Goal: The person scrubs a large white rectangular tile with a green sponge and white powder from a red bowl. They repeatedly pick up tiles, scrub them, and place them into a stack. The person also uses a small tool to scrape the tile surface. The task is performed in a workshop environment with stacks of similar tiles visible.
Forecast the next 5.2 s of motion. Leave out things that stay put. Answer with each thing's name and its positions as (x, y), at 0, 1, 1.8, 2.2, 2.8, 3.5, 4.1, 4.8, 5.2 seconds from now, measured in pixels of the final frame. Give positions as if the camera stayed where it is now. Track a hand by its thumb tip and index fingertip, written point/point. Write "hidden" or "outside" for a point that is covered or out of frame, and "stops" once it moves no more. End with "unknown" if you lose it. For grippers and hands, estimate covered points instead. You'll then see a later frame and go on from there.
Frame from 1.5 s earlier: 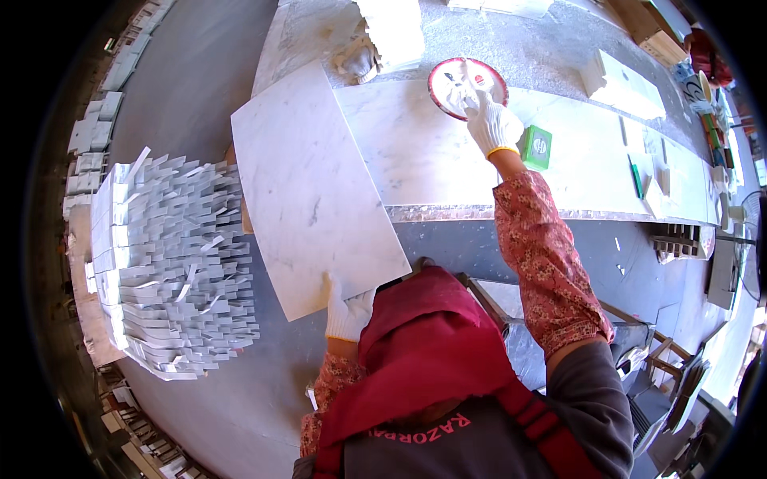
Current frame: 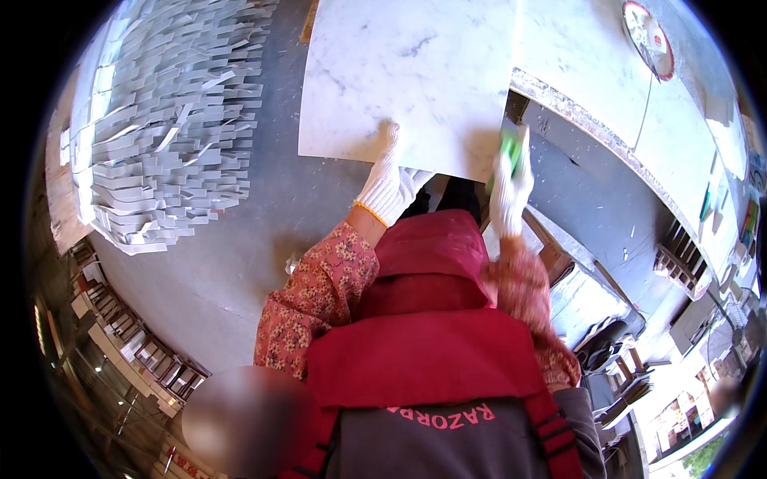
large white marble tile with dark specks: (410, 62) (429, 41) (418, 53) (410, 51) (408, 48) (417, 21) (420, 25) (413, 27) (417, 22)
green sponge block: (509, 153) (520, 101) (522, 89) (509, 131) (503, 159) (505, 158) (520, 101) (508, 124) (544, 163)
left hand: (392, 123)/(415, 130) (403, 126)/(421, 132) (396, 124)/(417, 131) (392, 124)/(411, 131) (388, 127)/(410, 133) (393, 131)/(414, 135) (392, 131)/(413, 135) (384, 133)/(406, 138) (458, 145)/(448, 131)
right hand: (497, 156)/(521, 135) (513, 105)/(538, 84) (502, 89)/(532, 69) (499, 142)/(501, 100) (489, 167)/(519, 139) (488, 159)/(515, 138) (507, 104)/(523, 84) (491, 126)/(513, 106) (536, 163)/(546, 145)

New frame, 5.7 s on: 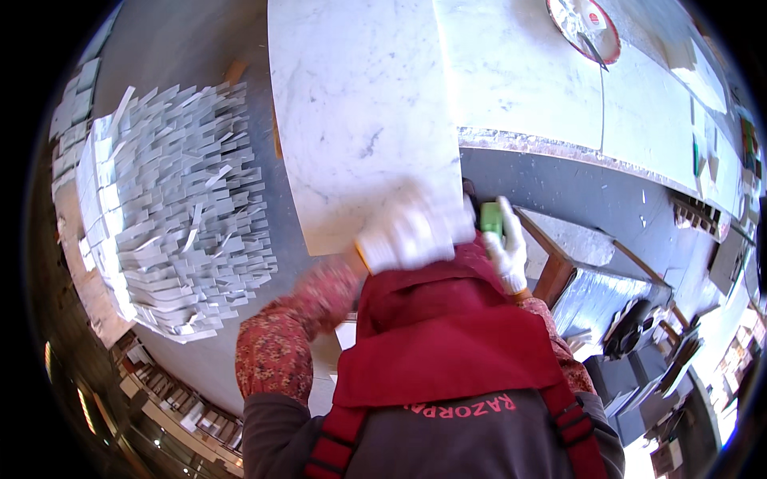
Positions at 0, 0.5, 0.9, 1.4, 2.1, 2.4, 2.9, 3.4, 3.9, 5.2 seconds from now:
large white marble tile with dark specks: (363, 114) (370, 119) (375, 122) (391, 121) (376, 98) (390, 93) (405, 104) (398, 96) (397, 107) (407, 115)
green sponge block: (490, 220) (501, 261) (446, 249) (418, 267) (460, 222) (421, 249) (449, 229) (462, 229) (450, 230) (409, 270)
left hand: (448, 253)/(468, 225) (326, 79)/(321, 49) (321, 123)/(306, 102) (423, 121)/(424, 91) (454, 106)/(471, 71) (455, 106)/(465, 72) (454, 102)/(464, 70) (462, 112)/(477, 76) (456, 99)/(468, 63) (445, 246)/(442, 223)
right hand: (485, 232)/(503, 199) (484, 262)/(504, 244) (462, 247)/(459, 223) (428, 269)/(444, 253) (451, 217)/(485, 223) (416, 240)/(452, 243) (439, 221)/(477, 226) (449, 222)/(472, 219) (438, 224)/(473, 226) (422, 275)/(417, 280)

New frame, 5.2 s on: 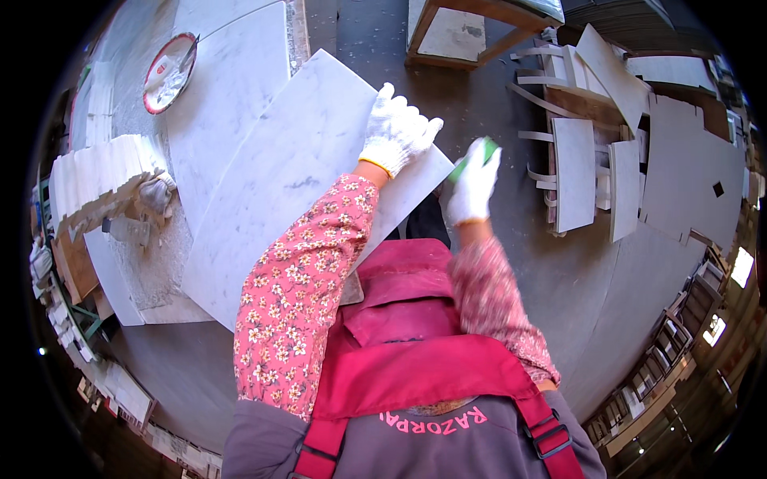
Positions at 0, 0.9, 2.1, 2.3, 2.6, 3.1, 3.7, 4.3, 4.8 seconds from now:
large white marble tile with dark specks: (306, 186) (321, 174) (311, 187) (304, 183) (298, 185) (296, 187) (300, 190) (292, 212) (280, 226)
green sponge block: (477, 157) (437, 176) (455, 152) (441, 135) (435, 127) (453, 148) (524, 189) (457, 86) (235, 56)
left hand: (438, 122)/(415, 129) (427, 123)/(405, 128) (357, 70)/(342, 53) (360, 68)/(344, 58) (362, 71)/(344, 60) (358, 79)/(336, 69) (412, 102)/(385, 79) (348, 225)/(320, 202) (264, 335)/(245, 342)
right hand: (478, 143)/(490, 146) (438, 168)/(455, 178) (453, 160)/(449, 138) (439, 143)/(435, 122) (433, 133)/(430, 108) (451, 164)/(446, 132) (524, 187)/(523, 171) (442, 90)/(455, 55) (231, 106)/(200, 89)

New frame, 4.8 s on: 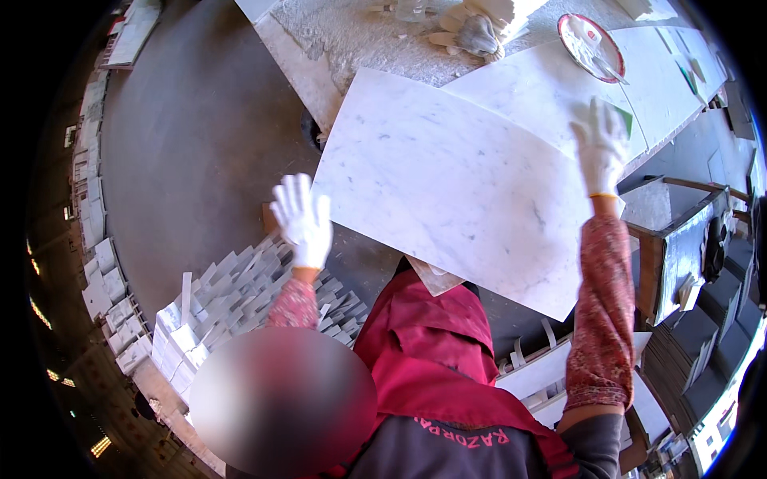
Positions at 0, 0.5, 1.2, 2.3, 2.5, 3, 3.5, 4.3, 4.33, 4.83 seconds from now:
large white marble tile with dark specks: (465, 186) (465, 182) (463, 191) (484, 261) (494, 347) (469, 377) (488, 408) (525, 418) (525, 418) (539, 413)
green sponge block: (616, 123) (603, 111) stops
left hand: (323, 198)/(301, 176) (405, 167)/(404, 132) (473, 246)/(486, 217) (388, 174)/(377, 178) (474, 251)/(464, 241) (519, 322)/(518, 310) (544, 378)/(545, 366) (562, 391)/(562, 382) (563, 391)/(563, 383) (578, 382)/(576, 380)
right hand: (575, 123)/(595, 97) (576, 212)/(597, 196) (593, 261)/(603, 262) (550, 357)/(545, 343) (503, 408)/(500, 399) (430, 415)/(425, 411) (424, 436)/(420, 431) (476, 442)/(477, 436) (477, 442)/(479, 436) (494, 432)/(494, 427)

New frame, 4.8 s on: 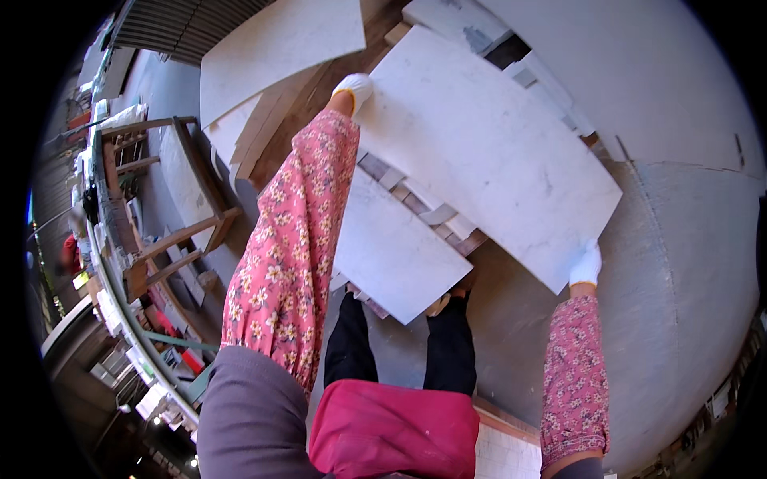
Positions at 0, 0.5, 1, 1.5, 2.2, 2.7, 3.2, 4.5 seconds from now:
large white marble tile with grey veins: (386, 245) (386, 245) (386, 245) (370, 216) (342, 225) (282, 265) (257, 370) (195, 383)
left hand: (378, 89)/(383, 92) (312, 192)/(310, 188) (333, 306)/(333, 302) (300, 227)/(293, 215) (302, 181)/(302, 176) (256, 203)/(260, 204) (231, 363)/(241, 366) (235, 429)/(242, 424)
right hand: (593, 244)/(585, 237) (600, 258)/(609, 254) (461, 288)/(460, 287) (467, 290)/(467, 294) (467, 316)/(469, 319) (430, 353)/(433, 343) (315, 367)/(327, 363) (164, 344)/(168, 337)

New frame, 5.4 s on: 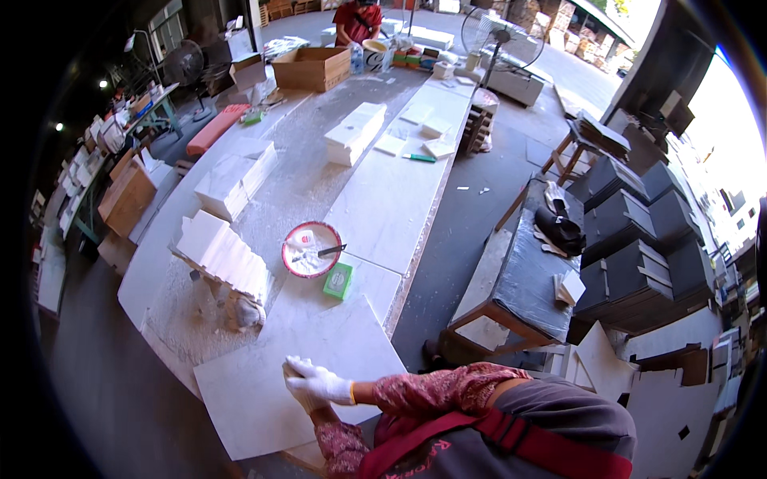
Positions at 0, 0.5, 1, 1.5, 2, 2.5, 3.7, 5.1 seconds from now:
left hand: (289, 365)/(298, 354) (368, 248)/(373, 250) (461, 196)/(466, 204) (413, 157)/(406, 152) (523, 156)/(530, 164) (502, 133)/(509, 137) (452, 83)/(442, 77) (503, 17)/(504, 7)
right hand: (290, 380)/(289, 361) (401, 272)/(392, 257) (477, 202)/(465, 204) (498, 178)/(492, 180) (519, 177)/(514, 184) (506, 134)/(503, 137) (518, 71)/(518, 67) (510, 11)/(509, 12)

